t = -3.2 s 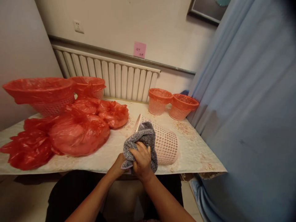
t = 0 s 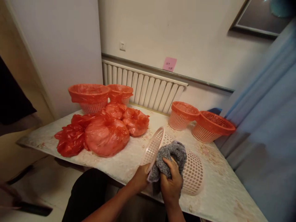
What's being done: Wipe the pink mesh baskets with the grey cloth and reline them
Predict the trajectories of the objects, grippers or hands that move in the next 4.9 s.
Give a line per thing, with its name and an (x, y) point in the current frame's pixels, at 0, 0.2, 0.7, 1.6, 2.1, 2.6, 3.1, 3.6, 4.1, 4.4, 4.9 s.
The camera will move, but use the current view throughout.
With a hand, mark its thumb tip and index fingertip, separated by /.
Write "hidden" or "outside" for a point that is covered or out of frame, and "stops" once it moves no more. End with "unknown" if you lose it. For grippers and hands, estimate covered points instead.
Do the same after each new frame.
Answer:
unlined pink mesh basket: (176, 165) (174, 165) (174, 166) (182, 169) (181, 165) (170, 167) (166, 171) (166, 169) stops
grey cloth: (170, 160) (165, 160) (165, 163) (210, 172) (213, 174) (221, 174) (179, 164) (190, 162) (197, 180) (191, 193) (193, 161)
left hand: (157, 173)/(160, 172) (156, 174)/(158, 173) (158, 181)/(160, 178) (160, 157)/(162, 142) (167, 147)/(167, 144) (159, 155)/(158, 158) (156, 164)/(159, 164) (155, 169)/(157, 171) (153, 170)/(154, 172) (149, 172)/(149, 174) (148, 163)/(144, 163)
right hand: (166, 171)/(163, 160) (155, 169)/(153, 158) (154, 174)/(156, 162) (208, 186)/(206, 169) (214, 187)/(209, 169) (228, 170)/(235, 162) (165, 170)/(160, 162) (188, 172)/(183, 163) (198, 175)/(200, 169) (197, 181)/(203, 178) (186, 161)/(183, 155)

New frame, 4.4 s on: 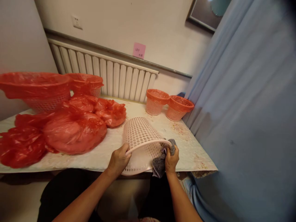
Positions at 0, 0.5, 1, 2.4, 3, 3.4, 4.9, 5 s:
unlined pink mesh basket: (143, 144) (144, 143) (139, 145) (139, 143) (137, 144) stops
grey cloth: (165, 158) (163, 132) (150, 133) (163, 155) (156, 132) (152, 134) (157, 138) (158, 146)
left hand: (128, 152)/(128, 154) (127, 145)/(123, 146) (130, 141)/(129, 143) (123, 145)/(121, 149) (119, 146)/(117, 145) (125, 141)/(126, 140) (122, 141)/(128, 131) (121, 141)/(127, 130)
right hand: (168, 148)/(172, 145) (158, 134)/(155, 130) (144, 138)/(141, 136) (165, 148)/(169, 145) (154, 137)/(150, 133) (151, 140)/(147, 135) (157, 143)/(154, 138) (159, 145)/(159, 140)

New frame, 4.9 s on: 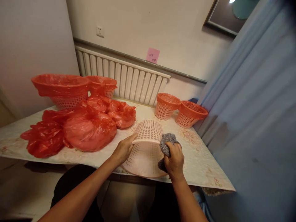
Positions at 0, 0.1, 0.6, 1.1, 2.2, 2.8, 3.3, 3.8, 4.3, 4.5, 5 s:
unlined pink mesh basket: (147, 148) (146, 148) (143, 147) (143, 149) (146, 152) (143, 150) (141, 148) (142, 150) (142, 148) (141, 149) (141, 152)
grey cloth: (168, 146) (168, 153) (162, 175) (162, 140) (165, 142) (167, 151) (165, 167) (158, 140) (167, 157) (162, 173) (162, 143)
left hand: (132, 144)/(139, 134) (130, 144)/(137, 134) (123, 143)/(127, 136) (131, 144)/(138, 135) (135, 143)/(142, 135) (130, 144)/(137, 136) (123, 141)/(126, 134) (131, 144)/(137, 136) (128, 144)/(133, 136) (124, 144)/(128, 136) (128, 145)/(133, 137)
right hand: (167, 151)/(165, 144) (169, 153)/(169, 147) (168, 159)/(173, 157) (159, 147)/(155, 141) (161, 147)/(158, 142) (167, 156)/(165, 149) (167, 158)/(170, 152) (155, 147)/(150, 141) (167, 157)/(168, 152) (166, 163)/(171, 159) (160, 151)/(156, 144)

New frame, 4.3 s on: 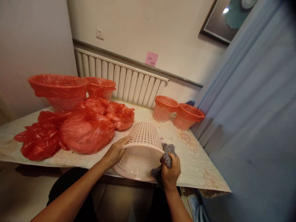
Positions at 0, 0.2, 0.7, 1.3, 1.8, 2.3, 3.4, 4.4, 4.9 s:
unlined pink mesh basket: (141, 150) (139, 151) (140, 154) (138, 152) (135, 150) (136, 146) (148, 150) (151, 145) (149, 142)
grey cloth: (166, 158) (161, 175) (160, 145) (160, 178) (160, 173) (158, 182) (152, 144) (153, 142) (168, 150)
left hand: (127, 146)/(132, 138) (122, 145)/(127, 138) (127, 146)/(132, 139) (118, 147)/(121, 138) (150, 165)/(150, 158) (147, 159)/(147, 162) (139, 154)/(143, 151) (137, 138)/(143, 139) (138, 133)/(144, 137)
right hand: (165, 159)/(167, 154) (164, 164)/(169, 161) (159, 152)/(155, 146) (164, 166)/(169, 162) (155, 177)/(160, 170) (160, 179)/(162, 171) (145, 150)/(142, 137) (145, 148)/(143, 134) (173, 145)/(175, 138)

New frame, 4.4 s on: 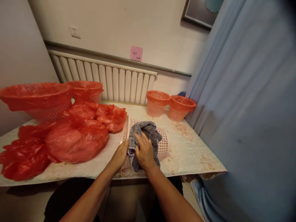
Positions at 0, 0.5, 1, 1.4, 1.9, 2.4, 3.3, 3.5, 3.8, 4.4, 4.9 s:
unlined pink mesh basket: (144, 143) (142, 140) (141, 140) (142, 140) (141, 138) (141, 143) (138, 144) (137, 144) (139, 147) (141, 143) (138, 143)
grey cloth: (145, 139) (163, 144) (146, 129) (146, 135) (153, 136) (163, 142) (146, 138) (153, 139) (161, 141) (142, 137) (157, 138)
left hand: (128, 138)/(135, 138) (129, 133)/(136, 136) (129, 129)/(137, 133) (128, 130)/(135, 132) (131, 145)/(134, 149) (129, 146)/(134, 150) (126, 144)/(131, 150) (127, 150)/(132, 155) (126, 154)/(131, 154) (125, 155)/(130, 157) (125, 155)/(130, 154)
right hand: (139, 146)/(134, 133) (167, 138)/(168, 131) (138, 131)/(134, 122) (135, 141)/(132, 130) (150, 136)/(147, 128) (166, 135)/(166, 129) (141, 139)/(137, 130) unknown

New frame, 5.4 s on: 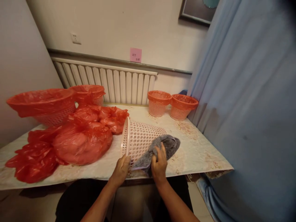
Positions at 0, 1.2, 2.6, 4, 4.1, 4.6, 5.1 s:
unlined pink mesh basket: (143, 143) (143, 144) (144, 145) (141, 144) (141, 144) (144, 148) (150, 141)
grey cloth: (158, 151) (165, 146) (153, 138) (139, 135) (141, 136) (148, 140) (171, 147)
left hand: (130, 155)/(135, 154) (128, 157)/(134, 154) (132, 153)/(137, 150) (131, 165)/(137, 160) (132, 163)/(138, 158) (136, 146)/(139, 141) (146, 148)/(150, 144)
right hand: (157, 155)/(155, 146) (169, 138)/(169, 133) (151, 131)/(148, 126) (133, 125)/(128, 121) (133, 127)/(129, 122) (150, 135)/(144, 128) (177, 140)/(177, 134)

